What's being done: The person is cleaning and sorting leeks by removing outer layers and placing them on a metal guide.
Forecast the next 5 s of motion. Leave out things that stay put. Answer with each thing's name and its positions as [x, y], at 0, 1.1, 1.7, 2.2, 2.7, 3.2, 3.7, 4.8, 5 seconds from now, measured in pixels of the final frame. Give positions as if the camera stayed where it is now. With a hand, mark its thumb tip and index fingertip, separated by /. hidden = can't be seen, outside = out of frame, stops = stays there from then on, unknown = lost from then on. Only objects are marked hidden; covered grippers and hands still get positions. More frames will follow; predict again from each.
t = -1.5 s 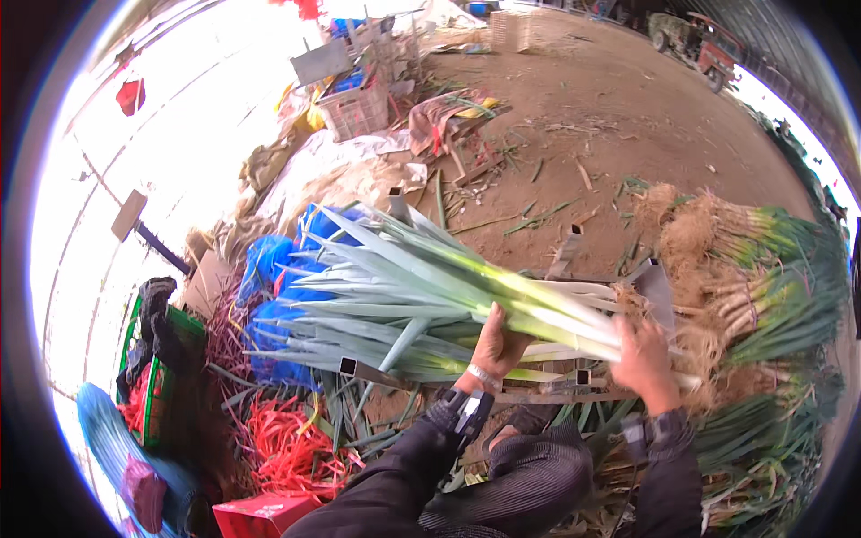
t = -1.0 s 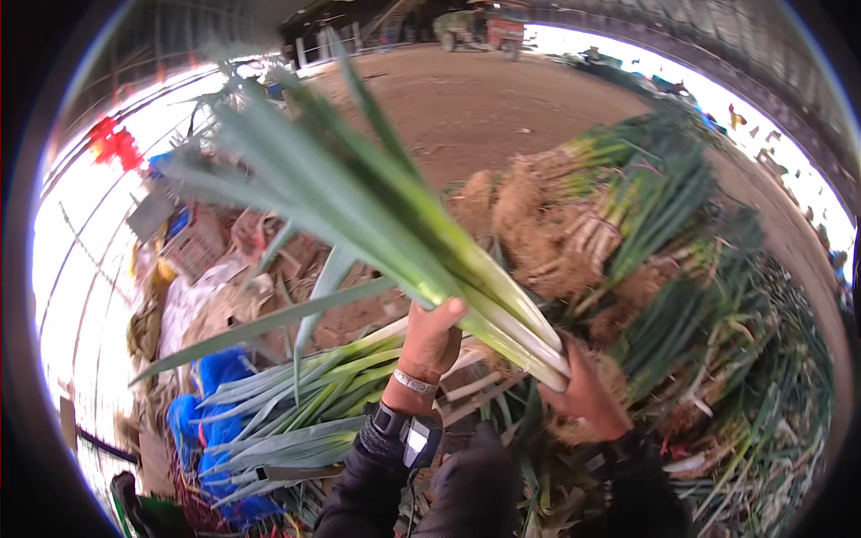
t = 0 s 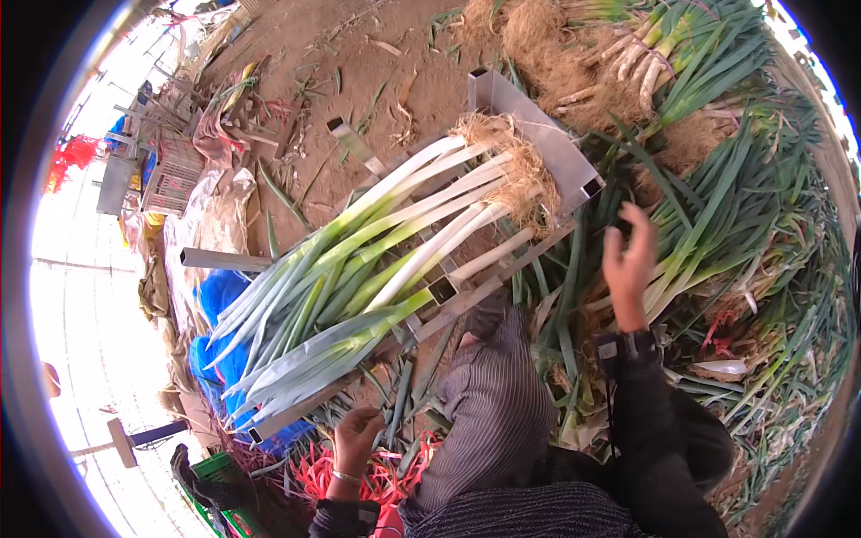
small bunch of leeks: [408, 273] [408, 273] [376, 286] [390, 269] [263, 166] [131, 162] hidden [358, 259] [362, 255]
slender leek: [428, 293] [424, 302] [421, 304] [435, 293] [431, 295] [420, 299] [417, 301] [444, 281] [443, 283]
left hand: [380, 412]/[378, 407] [407, 331]/[396, 312] [392, 300]/[381, 284] [404, 284]/[393, 255] [294, 151]/[260, 130] unknown
right hand: [610, 236]/[625, 215] [509, 247]/[495, 240] stops

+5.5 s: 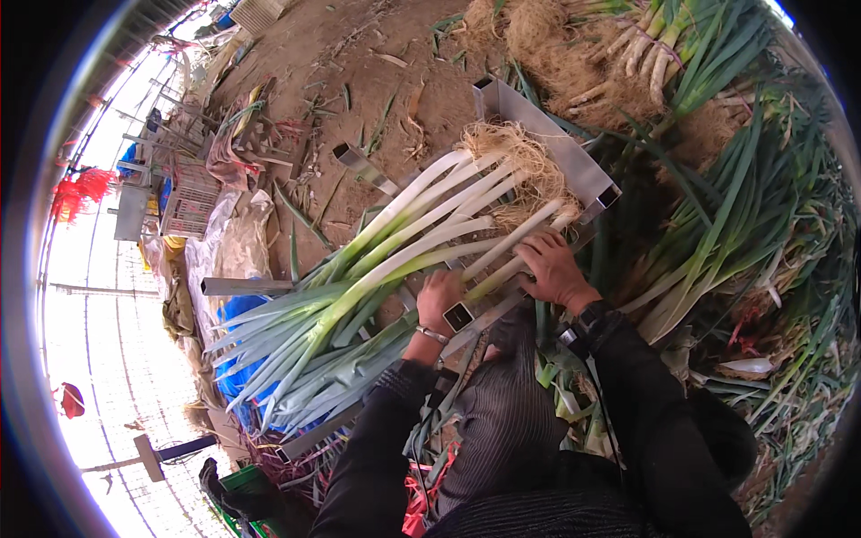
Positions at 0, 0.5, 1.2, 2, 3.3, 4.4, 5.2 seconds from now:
slender leek: [474, 293] [468, 296] [453, 306] [453, 306] hidden hidden hidden
curved leek: [397, 273] [397, 273] [391, 278] [420, 270] [418, 264] [446, 281] [457, 257]
left hand: [467, 290]/[460, 271] [471, 282]/[466, 273] [387, 284]/[381, 265] [467, 266]/[465, 246] [475, 272]/[475, 252] [432, 254]/[420, 240] [467, 263]/[457, 245]
right hand: [525, 275]/[519, 246] [516, 250]/[517, 234] [515, 253]/[515, 242] [516, 253]/[515, 241] [493, 259]/[493, 240] stops

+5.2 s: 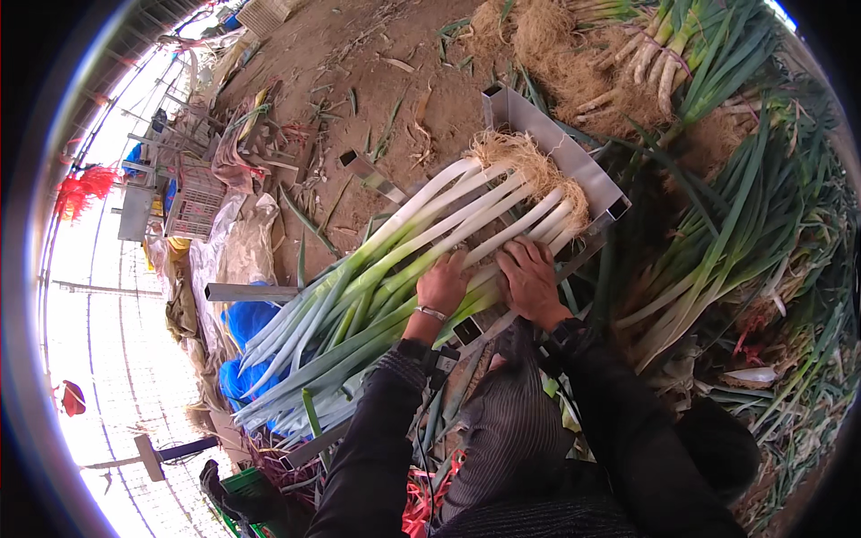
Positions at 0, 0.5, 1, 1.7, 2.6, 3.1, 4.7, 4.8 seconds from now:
thick white leek: hidden hidden hidden [451, 287] [438, 295] [443, 287] [425, 277] [429, 275]
long outer leek leaf: hidden hidden hidden hidden hidden [468, 283] [628, 290] [630, 315]
left hand: [474, 272]/[464, 253] [479, 274]/[471, 252] [478, 280]/[471, 264] [473, 296]/[465, 286] [445, 307]/[435, 293] [440, 299]/[446, 284] [427, 286]/[429, 280] [428, 285]/[429, 279]
right hand: [503, 272]/[500, 252] [508, 240]/[504, 224] [494, 267]/[492, 248] [519, 267]/[513, 244] [521, 266]/[515, 240] [483, 275]/[482, 257] [767, 245]/[767, 232] [757, 258]/[765, 246]

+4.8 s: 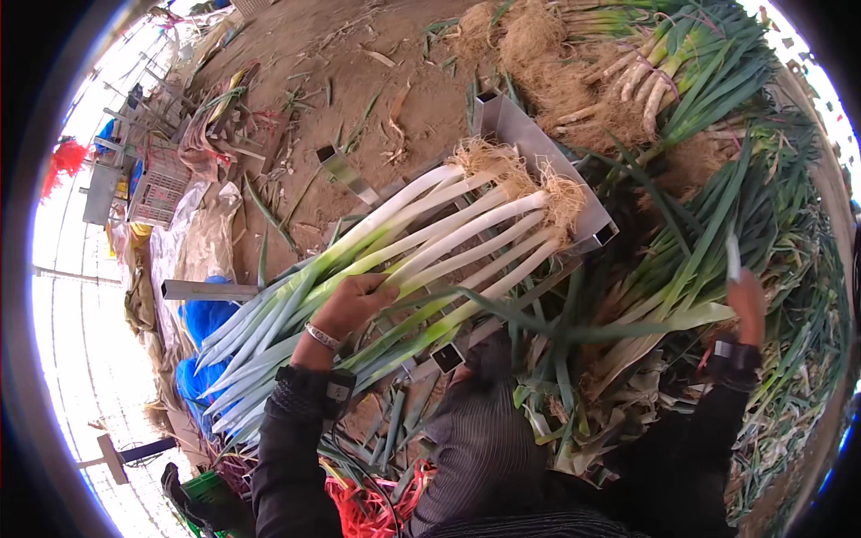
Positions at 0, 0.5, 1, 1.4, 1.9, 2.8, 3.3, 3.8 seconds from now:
thick white leek: [397, 282] [398, 285] [399, 288] [400, 295] [413, 306] [400, 302] [399, 299] [398, 294]
long outer leek leaf: [599, 330] [505, 343] stops
left hand: [396, 294]/[396, 286] [403, 301]/[402, 286] [407, 304]/[404, 278] [414, 311]/[405, 283] [414, 323]/[409, 303] [392, 326]/[387, 317] [393, 324]/[390, 313] [386, 316]/[391, 315]
right hand: [729, 281]/[738, 269] [513, 216]/[517, 214] [517, 214]/[514, 210] [525, 208]/[529, 201] [549, 173]/[552, 170] [532, 201]/[525, 202] [543, 196]/[533, 189] [545, 200]/[536, 190]

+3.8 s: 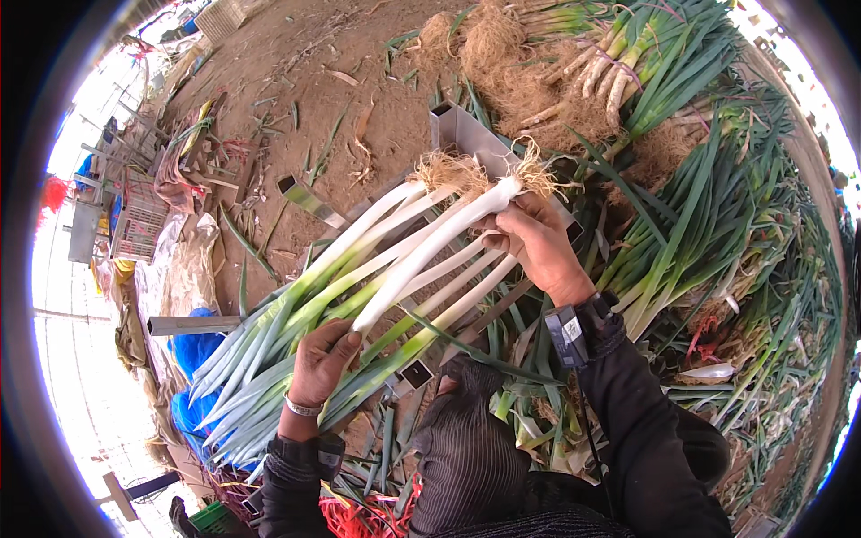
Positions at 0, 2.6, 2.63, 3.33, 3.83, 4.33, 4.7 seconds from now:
long pale leek: hidden [351, 304] [351, 304] [343, 314] [337, 325] [354, 336] [358, 346]
left hand: [360, 337]/[366, 335] [351, 309]/[348, 301] [349, 309]/[347, 300] [391, 335]/[378, 315] [401, 345]/[385, 323] stops
right hand: [505, 208]/[495, 199] [440, 269]/[422, 260] [440, 268]/[423, 260] [435, 267]/[416, 254] [424, 266]/[414, 252] [428, 289]/[416, 276] [427, 291]/[415, 279]

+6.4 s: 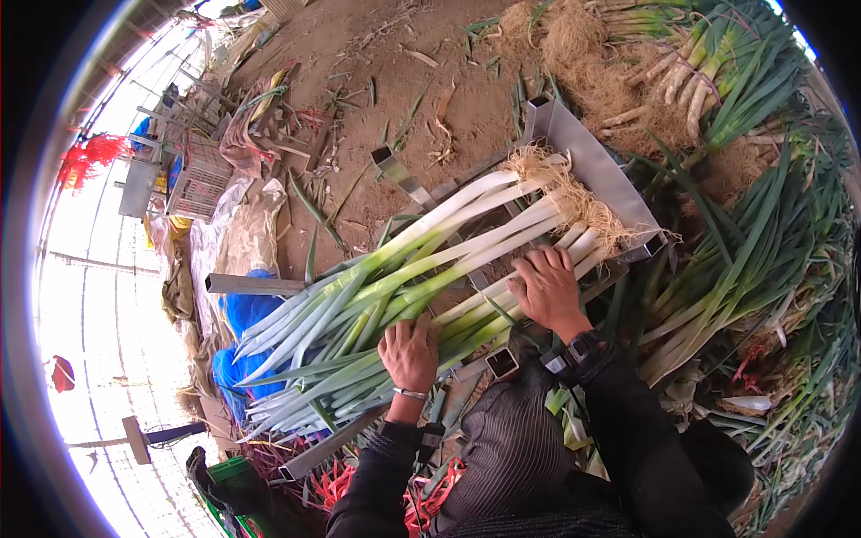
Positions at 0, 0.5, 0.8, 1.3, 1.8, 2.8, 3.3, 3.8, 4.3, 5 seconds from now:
straight white leek: [430, 286] [430, 286] [430, 286] [446, 275] [434, 264] [461, 292] [449, 289] [451, 272] [478, 298] [472, 302]
left hand: [436, 332]/[426, 316] [421, 309]/[425, 289] [423, 309]/[418, 278] [425, 295]/[417, 276] [380, 307]/[369, 293] [423, 295]/[425, 281] [421, 307]/[415, 285] [407, 291]/[412, 268] [445, 315]/[446, 289] [448, 304]/[440, 285]
right hand: [513, 283]/[521, 266] [516, 280]/[517, 251] [516, 278]/[518, 241] [516, 280]/[519, 261] [516, 281]/[519, 259] [514, 280]/[516, 265] [514, 280]/[518, 264] [516, 279]/[521, 261] [515, 279]/[518, 260] [521, 274]/[523, 247]

